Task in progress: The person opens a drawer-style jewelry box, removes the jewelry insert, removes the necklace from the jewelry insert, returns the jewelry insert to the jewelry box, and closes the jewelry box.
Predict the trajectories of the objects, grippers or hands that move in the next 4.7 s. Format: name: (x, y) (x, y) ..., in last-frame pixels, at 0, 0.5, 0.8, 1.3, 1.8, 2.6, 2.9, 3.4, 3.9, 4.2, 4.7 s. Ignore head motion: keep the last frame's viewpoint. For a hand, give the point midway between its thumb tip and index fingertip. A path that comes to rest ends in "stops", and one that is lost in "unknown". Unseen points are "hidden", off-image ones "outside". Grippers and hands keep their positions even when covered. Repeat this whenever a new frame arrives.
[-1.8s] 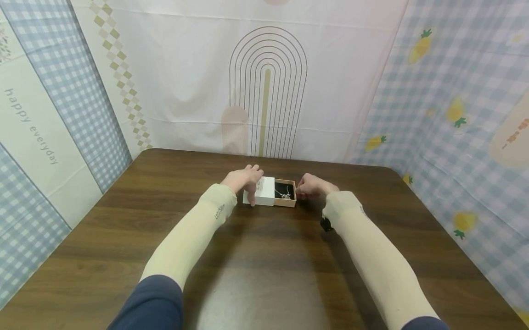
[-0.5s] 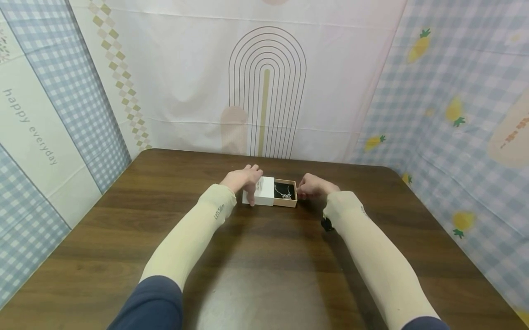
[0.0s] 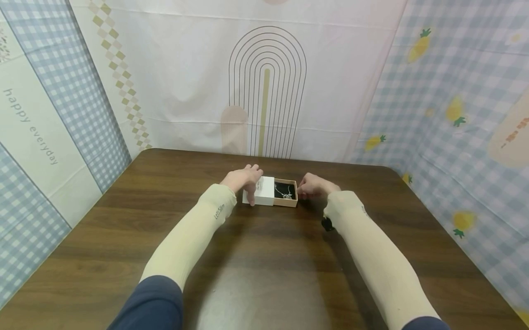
right hand: (302, 195) (302, 195) (303, 195) (303, 194) (298, 184) (295, 188) stops

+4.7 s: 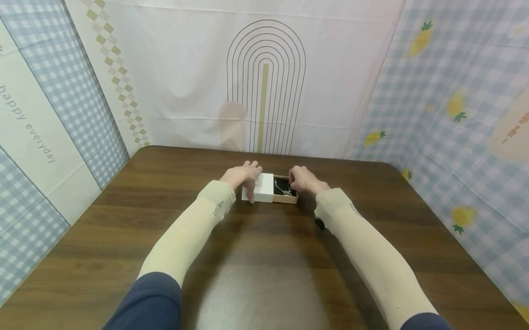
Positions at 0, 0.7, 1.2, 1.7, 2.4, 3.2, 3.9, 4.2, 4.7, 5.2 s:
black square jewelry insert: (283, 187) (284, 186) (284, 186) (285, 186) (285, 186) (287, 184) (290, 185) (291, 183) (298, 180) (302, 177)
silver pendant necklace: (286, 192) (287, 191) (287, 190) (288, 187) (288, 187) (292, 185) (297, 185) (299, 184) (304, 182) (308, 179)
right hand: (296, 186) (294, 182) (294, 180) (294, 179) (294, 179) (298, 178) (303, 177) (305, 176) (309, 173) (313, 172)

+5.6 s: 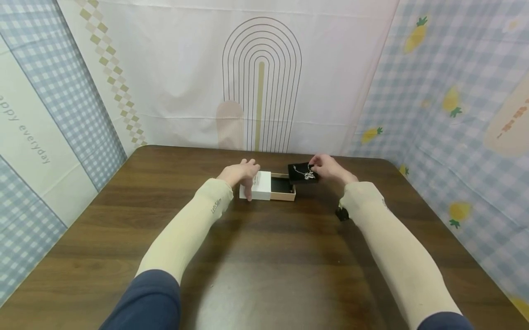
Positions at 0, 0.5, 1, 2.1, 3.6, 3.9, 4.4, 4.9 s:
black square jewelry insert: (303, 172) (306, 170) (310, 168) (314, 167) stops
silver pendant necklace: (308, 174) (312, 172) (315, 170) stops
left hand: (257, 184) (257, 185) (256, 185) (257, 185) (281, 165) (289, 161) (298, 161) (304, 164)
right hand: (313, 167) (317, 166) (321, 164) (325, 163) (325, 160) stops

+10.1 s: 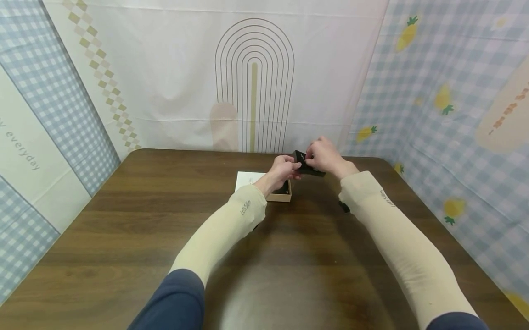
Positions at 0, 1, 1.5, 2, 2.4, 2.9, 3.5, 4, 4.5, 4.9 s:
silver pendant necklace: (312, 165) (319, 168) (319, 169) (318, 169) (318, 169) (315, 169) (317, 170) (318, 172) stops
right hand: (309, 162) (314, 153) (314, 150) (311, 150) (308, 162) (310, 162) (312, 164) (311, 158) (316, 153) (312, 154)

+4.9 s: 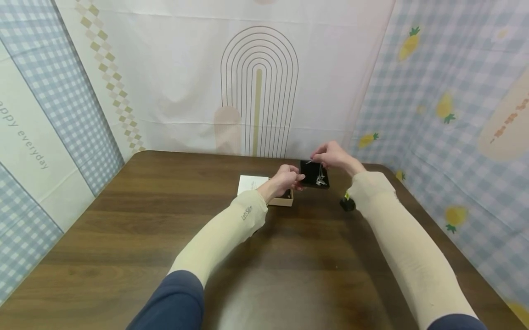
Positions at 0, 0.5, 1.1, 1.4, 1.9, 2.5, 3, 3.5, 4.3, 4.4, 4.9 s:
silver pendant necklace: (320, 179) (319, 179) (323, 181) (323, 183) (323, 184) (323, 185) (322, 185) (322, 183) (330, 173) (330, 170) (336, 177)
right hand: (314, 159) (317, 162) (317, 159) (318, 158) (319, 157) (323, 156) (329, 154) (335, 152) (343, 145) (344, 144) (346, 138)

